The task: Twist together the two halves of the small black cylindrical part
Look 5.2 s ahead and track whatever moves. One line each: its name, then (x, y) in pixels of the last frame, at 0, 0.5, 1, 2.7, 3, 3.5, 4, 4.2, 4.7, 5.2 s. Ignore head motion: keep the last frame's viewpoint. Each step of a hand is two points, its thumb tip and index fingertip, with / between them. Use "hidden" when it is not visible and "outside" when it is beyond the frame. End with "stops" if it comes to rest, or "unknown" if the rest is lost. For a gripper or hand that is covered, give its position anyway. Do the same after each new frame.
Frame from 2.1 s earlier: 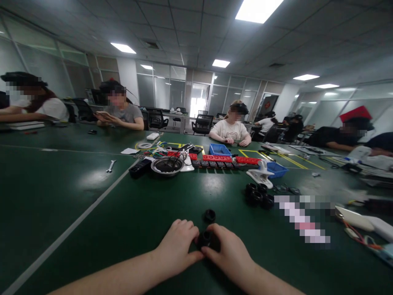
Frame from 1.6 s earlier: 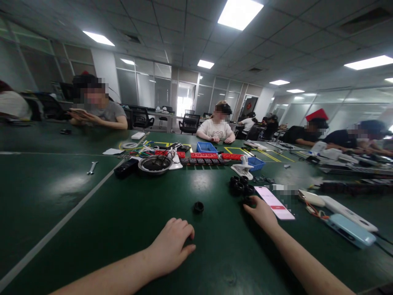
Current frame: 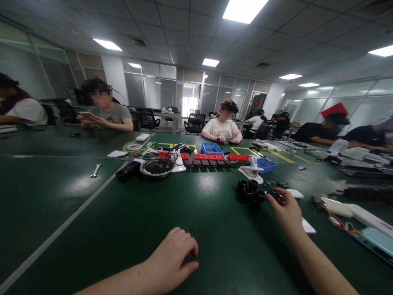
small black cylindrical part: (275, 197) (259, 197) stops
small black cylindrical part: (243, 186) (243, 186) (243, 186) (243, 186) (243, 186) (240, 183) (180, 193) (169, 227) (195, 234) (194, 232)
left hand: (196, 264)/(196, 258) (197, 261)/(197, 257) (197, 261)/(197, 257) (199, 243)/(204, 213) (237, 182)/(240, 175) (241, 188)/(244, 180) (183, 198)/(186, 187) (171, 235)/(178, 216) (196, 251)/(200, 219) (195, 247)/(194, 224)
right hand: (270, 191)/(274, 187) (258, 203)/(260, 199) (257, 204)/(257, 194) unknown

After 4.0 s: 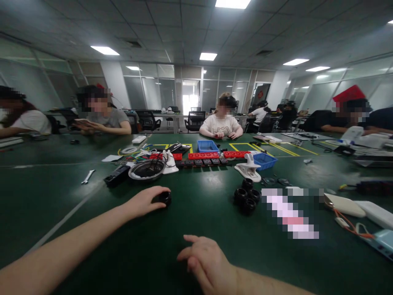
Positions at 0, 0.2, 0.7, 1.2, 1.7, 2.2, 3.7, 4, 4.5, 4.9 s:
small black cylindrical part: (165, 198) (148, 237) (175, 245) (175, 242) (173, 240) (177, 236) (177, 239) (176, 239) (177, 238) (176, 236)
left hand: (167, 204)/(172, 192) (147, 247)/(157, 225) (171, 266)/(179, 228) (171, 261)/(174, 233) (168, 251)/(175, 225) (170, 252)/(181, 229) (173, 256)/(175, 231) (170, 259)/(180, 230) (174, 254)/(174, 232) (168, 256)/(181, 229)
right hand: (190, 259)/(177, 259) (187, 247)/(180, 220) (182, 264)/(173, 237) (172, 267)/(177, 244) (168, 265)/(169, 232) (180, 258)/(175, 236) (171, 270)/(174, 236) (179, 262)/(171, 240) (169, 260)/(178, 238) (180, 259)/(171, 237)

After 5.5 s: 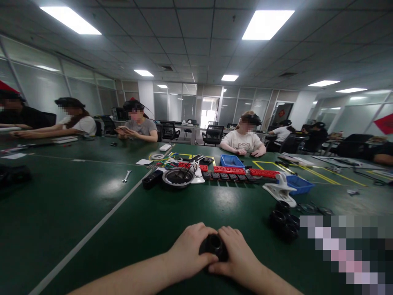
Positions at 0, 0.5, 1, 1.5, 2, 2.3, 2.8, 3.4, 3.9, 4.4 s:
left hand: (215, 261)/(219, 238) (215, 268)/(220, 242) (215, 267)/(224, 240) (217, 269)/(223, 245) (219, 268)/(220, 242) (218, 269)/(223, 243) (217, 259)/(216, 238) (214, 260)/(221, 239) (212, 260)/(220, 236) (216, 264)/(220, 240)
right hand: (211, 272)/(213, 244) (219, 273)/(215, 253) (218, 278)/(209, 240) (221, 275)/(216, 256) (213, 280)/(211, 245) (224, 277)/(213, 252) (212, 258)/(218, 247) (217, 267)/(215, 249) (214, 266)/(210, 242) (215, 268)/(214, 245)

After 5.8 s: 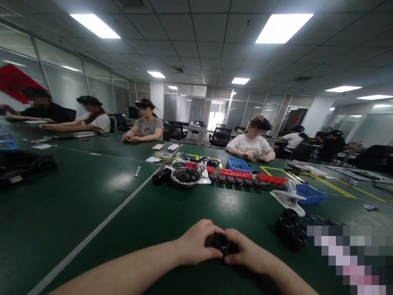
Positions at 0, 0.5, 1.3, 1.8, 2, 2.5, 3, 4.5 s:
left hand: (221, 260)/(225, 236) (221, 254)/(221, 233) (220, 251)/(221, 230) (218, 262)/(225, 239) (219, 256)/(221, 234) (219, 257)/(223, 233) (220, 256)/(220, 234) (221, 269)/(225, 242)
right hand: (226, 264)/(218, 243) (214, 254)/(219, 241) (215, 252)/(216, 235) (220, 265)/(220, 251) (216, 254)/(222, 249) (220, 259)/(218, 248) (215, 255)/(217, 241) (222, 271)/(220, 253)

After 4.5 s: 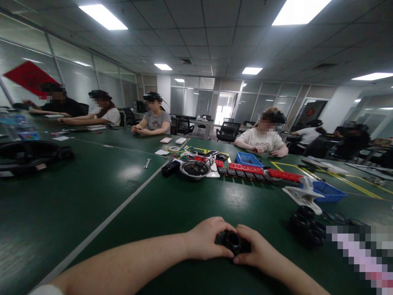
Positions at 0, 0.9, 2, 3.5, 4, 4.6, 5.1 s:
left hand: (232, 260)/(237, 235) (233, 260)/(236, 235) (232, 251)/(232, 231) (233, 260)/(234, 237) stops
right hand: (232, 262)/(230, 245) (235, 261)/(233, 246) (227, 249)/(230, 239) (231, 263)/(230, 243) (234, 264)/(223, 236) (228, 259)/(233, 242) (237, 262)/(230, 244)

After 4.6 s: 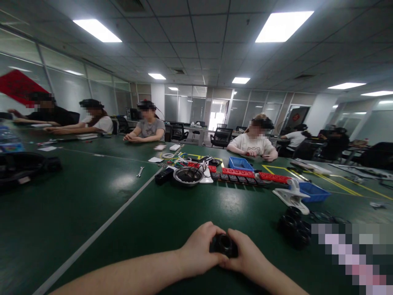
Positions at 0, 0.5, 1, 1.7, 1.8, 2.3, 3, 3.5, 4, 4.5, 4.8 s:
left hand: (225, 264)/(225, 240) (224, 265)/(229, 239) (223, 255)/(225, 234) (224, 257)/(224, 237) (223, 256)/(224, 236) (229, 263)/(229, 233) (226, 256)/(224, 234) (228, 260)/(225, 237) (225, 258)/(226, 234) (225, 253)/(223, 232) (224, 255)/(226, 234)
right hand: (221, 266)/(226, 247) (229, 267)/(223, 250) (221, 254)/(223, 242) (218, 257)/(225, 246) (217, 256)/(224, 245) (228, 264)/(221, 243) (220, 259)/(219, 237) (219, 259)/(224, 248) (224, 261)/(218, 244) (220, 253)/(225, 249) (223, 262)/(219, 242)

